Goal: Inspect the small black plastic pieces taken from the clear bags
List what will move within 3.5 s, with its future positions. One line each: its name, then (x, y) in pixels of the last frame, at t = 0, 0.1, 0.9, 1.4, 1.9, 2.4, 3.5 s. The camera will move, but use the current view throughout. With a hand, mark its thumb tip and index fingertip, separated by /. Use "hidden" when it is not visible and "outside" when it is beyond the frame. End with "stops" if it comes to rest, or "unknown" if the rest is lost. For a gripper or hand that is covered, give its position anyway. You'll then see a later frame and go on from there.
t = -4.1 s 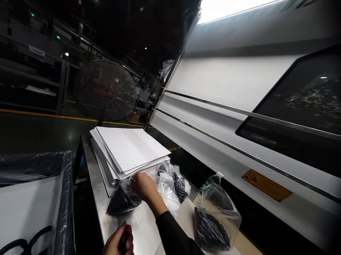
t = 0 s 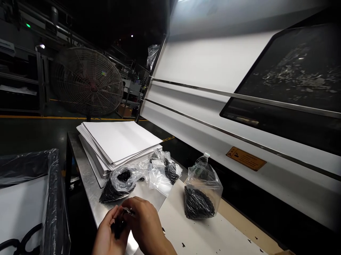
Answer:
silver utility knife: (128, 210) (131, 210) (146, 184) (147, 185) (140, 208) outside outside
handful of small black plastic pieces: hidden (117, 225) (110, 227) (110, 229) (115, 236) outside outside
right hand: (130, 216)/(121, 210) (131, 211)/(123, 205) (122, 174)/(125, 175) (123, 173)/(125, 175) (134, 202)/(131, 207) outside outside

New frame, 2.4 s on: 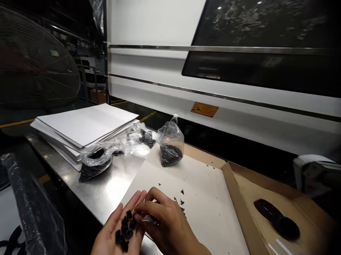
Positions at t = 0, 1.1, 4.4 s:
small clear bag of black pieces: (117, 149) (117, 149) (121, 138)
silver utility knife: (149, 219) (159, 232) hidden
handful of small black plastic pieces: (126, 230) (146, 247) hidden
left hand: (121, 204)/(135, 193) (144, 211)/(151, 214) (116, 120)/(117, 122)
right hand: (142, 216)/(134, 210) (158, 235)/(144, 228) (124, 133)/(127, 131)

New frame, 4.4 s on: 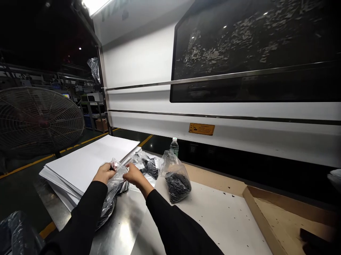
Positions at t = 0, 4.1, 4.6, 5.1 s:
left hand: (115, 160)/(115, 161) outside outside/(167, 247) outside/(182, 248)
right hand: (123, 172)/(126, 169) outside outside outside/(201, 251)

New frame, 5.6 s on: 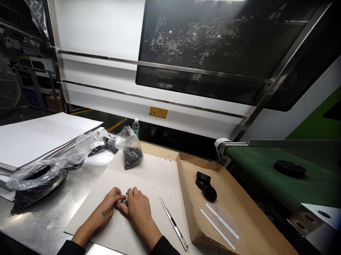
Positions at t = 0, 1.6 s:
bunch of tiny black plastic scraps: (125, 201) (108, 202)
left hand: (119, 203)/(128, 200) (108, 189)/(110, 191)
right hand: (118, 205)/(128, 197) (126, 192)/(124, 195)

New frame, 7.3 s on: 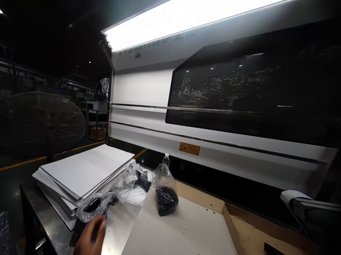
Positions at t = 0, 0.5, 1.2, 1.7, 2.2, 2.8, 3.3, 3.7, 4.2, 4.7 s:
large clear bag of black pieces: (90, 212) (90, 212) (87, 223) (88, 227) (90, 227) (88, 228) (91, 222) (91, 215) stops
small clear bag of black pieces: (112, 196) (116, 180) (112, 194) stops
handful of small black plastic pieces: hidden hidden hidden hidden hidden hidden hidden hidden (124, 199) outside
left hand: (106, 220)/(108, 217) (111, 160)/(109, 165) (88, 188)/(89, 193) (80, 197)/(83, 203) (75, 204)/(79, 208) (77, 192)/(81, 197) (83, 186)/(84, 193) (82, 186)/(83, 193) (122, 198)/(132, 194) (146, 247)/(150, 247)

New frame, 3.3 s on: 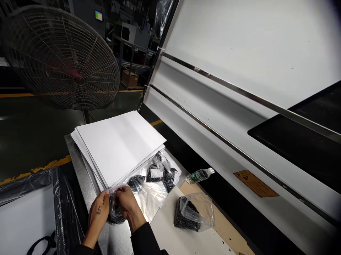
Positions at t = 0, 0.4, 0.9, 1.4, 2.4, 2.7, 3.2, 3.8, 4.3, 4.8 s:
left hand: (110, 191)/(111, 197) (109, 190)/(110, 196) (151, 249)/(163, 248) outside outside outside outside outside outside outside
right hand: (114, 185)/(113, 189) (117, 187)/(118, 195) outside outside outside outside outside outside outside outside

